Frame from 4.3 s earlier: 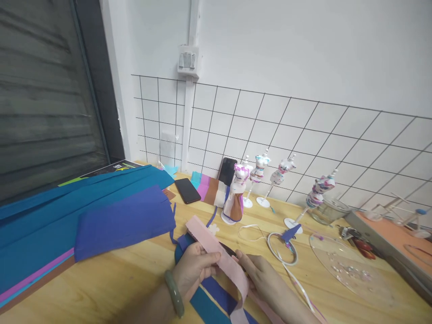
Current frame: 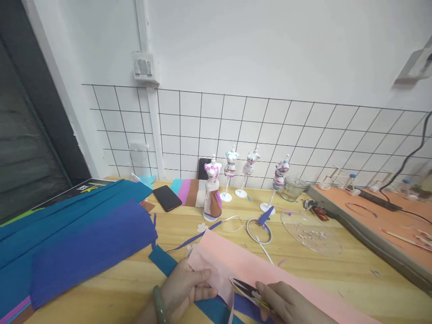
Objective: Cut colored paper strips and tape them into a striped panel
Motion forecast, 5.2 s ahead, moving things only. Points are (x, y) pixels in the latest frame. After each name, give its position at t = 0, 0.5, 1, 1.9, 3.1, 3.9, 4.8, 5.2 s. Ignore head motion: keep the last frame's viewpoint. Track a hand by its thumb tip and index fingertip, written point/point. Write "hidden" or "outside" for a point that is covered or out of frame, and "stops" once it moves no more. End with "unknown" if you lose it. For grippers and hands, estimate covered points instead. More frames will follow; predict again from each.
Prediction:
small scissors with yellow handles: hidden (246, 291) (239, 285) (239, 278) (234, 275) (229, 272) (223, 269) (223, 270)
pink paper strip: (226, 293) (227, 297) (228, 294) (229, 286) (226, 284) (221, 285) stops
left hand: (219, 269)/(216, 263) (219, 271)/(217, 265) (222, 274)/(217, 261) (223, 274)/(221, 259) (221, 274)/(221, 263) (222, 277)/(224, 267) (222, 281)/(222, 268) (222, 281)/(223, 265)

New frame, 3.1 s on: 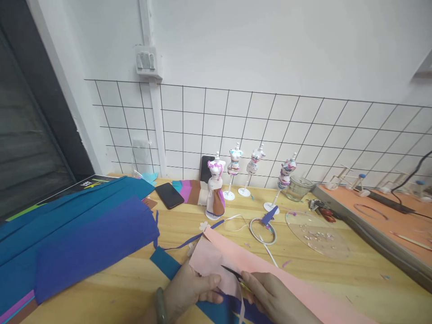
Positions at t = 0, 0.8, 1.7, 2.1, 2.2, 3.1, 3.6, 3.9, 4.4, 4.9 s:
small scissors with yellow handles: (238, 276) (233, 272) (227, 270) (226, 271) (226, 270) (226, 273) (217, 264) (213, 265) stops
pink paper strip: (229, 285) (225, 286) (223, 286) (223, 286) (223, 286) (224, 291) (218, 285) (216, 286) stops
large pink paper sheet: (280, 275) (279, 277) (277, 278) (277, 278) (277, 277) (277, 279) (272, 276) (266, 274) stops
left hand: (225, 275)/(224, 263) (225, 278)/(227, 267) (225, 282)/(225, 267) (225, 282)/(226, 265) (225, 283)/(226, 265) (216, 270)/(219, 261) (216, 274)/(217, 262) (216, 275)/(217, 264) (215, 277)/(218, 264) (216, 279)/(218, 267)
right hand: (241, 269)/(252, 306) (236, 279)/(240, 302) (230, 262)/(237, 300) (229, 263)/(238, 300) (229, 264)/(238, 300) (228, 270)/(239, 301) (217, 271)/(224, 288) (216, 260)/(230, 287) stops

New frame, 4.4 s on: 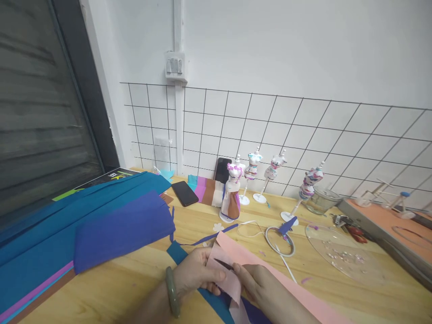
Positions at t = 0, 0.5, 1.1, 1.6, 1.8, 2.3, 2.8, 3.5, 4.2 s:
small scissors with yellow handles: (229, 267) (229, 269) (230, 267) (227, 266) (226, 266) (226, 266) (235, 258) (305, 284) (282, 239)
pink paper strip: (232, 288) (234, 289) (233, 291) (233, 292) (233, 292) (234, 293) (233, 291) (236, 304) (238, 304)
large pink paper sheet: (287, 284) (288, 284) (289, 285) (289, 286) (288, 286) (289, 287) (300, 296) (296, 311) (290, 274)
left hand: (233, 278)/(234, 266) (234, 279)/(234, 269) (232, 272)/(235, 263) (233, 274)/(236, 264) (232, 274)/(235, 264) (233, 273)/(235, 265) (230, 271)/(228, 259) (234, 278)/(231, 266) (233, 272)/(227, 267)
right hand: (233, 262)/(244, 292) (232, 264)/(245, 291) (232, 262)/(244, 288) (229, 261)/(240, 288) (229, 262)/(240, 288) (228, 261)/(240, 288) (239, 249)/(245, 278) (319, 309)/(318, 308) (286, 249)/(280, 246)

